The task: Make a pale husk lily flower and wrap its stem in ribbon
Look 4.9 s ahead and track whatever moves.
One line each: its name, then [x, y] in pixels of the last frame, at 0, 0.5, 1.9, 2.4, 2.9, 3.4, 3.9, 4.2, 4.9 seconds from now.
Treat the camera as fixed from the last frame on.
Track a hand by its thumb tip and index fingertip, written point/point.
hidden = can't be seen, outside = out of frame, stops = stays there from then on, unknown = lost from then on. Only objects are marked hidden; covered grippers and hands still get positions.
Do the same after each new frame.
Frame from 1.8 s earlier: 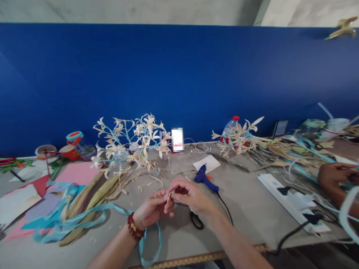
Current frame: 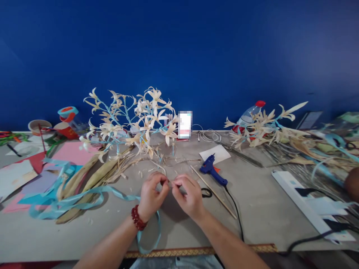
right hand: [177, 184]/[175, 188] [177, 184]/[176, 187] [173, 183]/[173, 185] [173, 183]/[172, 184] [173, 183]/[173, 183] [173, 183]/[173, 181] [180, 179]/[177, 178] [175, 181]/[174, 184] [177, 181]/[177, 184]

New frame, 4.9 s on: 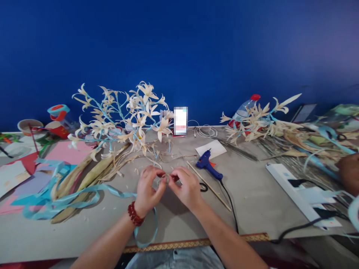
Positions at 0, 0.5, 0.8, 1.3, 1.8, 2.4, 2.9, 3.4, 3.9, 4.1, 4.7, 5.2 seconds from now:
narrow pale husk strip: [167, 177] [165, 184] [166, 177] [167, 175] [167, 175] [169, 178] [170, 181] [170, 178] [170, 187] [170, 189] [168, 185] [160, 166]
left hand: [162, 177]/[164, 176] [159, 175]/[161, 176] [164, 177]/[166, 180] [161, 177]/[163, 180] [161, 176]/[161, 181] [166, 178]/[168, 179] [168, 183]/[167, 185] [167, 180]/[167, 179] [169, 185]/[166, 186] [170, 187]/[167, 188] [164, 186]/[163, 186] [155, 167]/[154, 167]
right hand: [173, 177]/[172, 180] [174, 176]/[173, 179] [169, 177]/[169, 178] [174, 175]/[173, 175] [179, 174]/[175, 172] [170, 174]/[171, 178] [170, 178]/[174, 180] [172, 174]/[175, 178] [172, 186]/[172, 186] [172, 188]/[173, 189] [174, 184]/[175, 184] [191, 162]/[190, 168]

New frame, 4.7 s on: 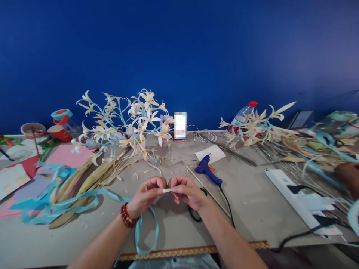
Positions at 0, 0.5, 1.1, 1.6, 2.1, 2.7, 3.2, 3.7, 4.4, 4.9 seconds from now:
narrow pale husk strip: [167, 191] [159, 170] [162, 173] [158, 170] [156, 171] [147, 171] [147, 171] [147, 172] hidden hidden
left hand: [163, 191]/[162, 191] [154, 171]/[153, 172] [166, 162]/[168, 163] [154, 162]/[154, 162] [151, 161]/[150, 162] [144, 162]/[144, 163] [141, 162]/[142, 163] [144, 164]/[144, 166] [154, 164]/[159, 164] [162, 165]/[165, 166]
right hand: [173, 189]/[173, 189] [189, 167]/[189, 173] [186, 167]/[185, 174] [183, 168]/[183, 175] [182, 168]/[182, 176] [180, 169]/[180, 177] stops

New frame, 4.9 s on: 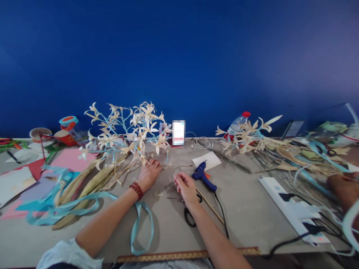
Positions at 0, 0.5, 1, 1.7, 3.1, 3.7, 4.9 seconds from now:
narrow pale husk strip: hidden [151, 170] [149, 174] [148, 175] [148, 176] [147, 176] [152, 186]
left hand: [160, 170]/[163, 172] [149, 173]/[149, 173] [148, 184]/[148, 183] [146, 185]/[148, 185] [146, 186]/[147, 186] [146, 187]/[147, 186] [154, 192]/[153, 194]
right hand: [175, 175]/[175, 182] [178, 172]/[178, 178] [171, 176]/[169, 177] [169, 164]/[168, 165] [168, 164]/[165, 163] [170, 170]/[166, 168] [195, 209]/[195, 207]

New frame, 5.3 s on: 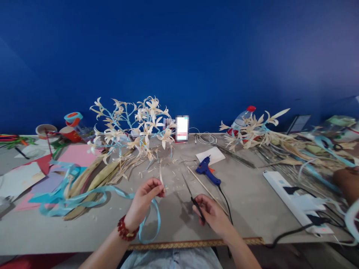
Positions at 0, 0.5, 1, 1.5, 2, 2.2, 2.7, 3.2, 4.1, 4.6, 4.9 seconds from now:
black-handled scissors: [193, 200] [191, 200] [189, 196] [192, 195] [191, 196] [186, 189] [189, 181] [189, 176] [194, 194] [182, 212] [181, 209]
narrow pale husk strip: [162, 180] hidden hidden hidden [152, 176] [176, 188] [185, 184] [187, 180] [172, 186] [168, 187] [168, 185]
left hand: [163, 185]/[162, 187] [126, 211]/[129, 211] unknown
right hand: [191, 205]/[195, 205] [190, 205]/[193, 205] [190, 201]/[191, 201] [196, 203]/[198, 200] [190, 200]/[194, 199] [182, 198]/[187, 189] [181, 189]/[188, 180] [183, 182]/[188, 175] [188, 202]/[196, 195] [186, 226]/[182, 224] [183, 222]/[182, 221]

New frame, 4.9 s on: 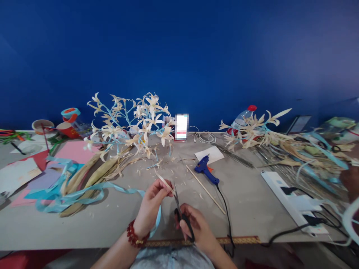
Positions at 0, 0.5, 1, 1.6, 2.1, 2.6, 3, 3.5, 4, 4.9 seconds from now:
black-handled scissors: [179, 208] [177, 204] [177, 203] [180, 205] [179, 206] [180, 206] [181, 206] [186, 199] [184, 185] [180, 201]
narrow pale husk strip: [166, 184] [164, 180] [164, 180] [164, 176] [168, 176] [168, 175] [170, 181] [171, 186] [171, 183] [168, 178]
left hand: [170, 188]/[171, 192] [168, 183]/[169, 186] [168, 182]/[169, 185] [170, 184]/[168, 187] [173, 190]/[169, 192] [175, 188]/[170, 191] [175, 189]/[170, 191] [174, 188]/[170, 189] [175, 193]/[173, 193] [170, 182]/[169, 185]
right hand: [180, 221]/[179, 220] [176, 214]/[182, 217] [175, 213]/[182, 216] [177, 214]/[185, 216] [177, 216]/[184, 217] [177, 215]/[186, 217] [177, 215]/[188, 217] [181, 205]/[190, 209] [174, 195]/[181, 191] [177, 212]/[184, 210]

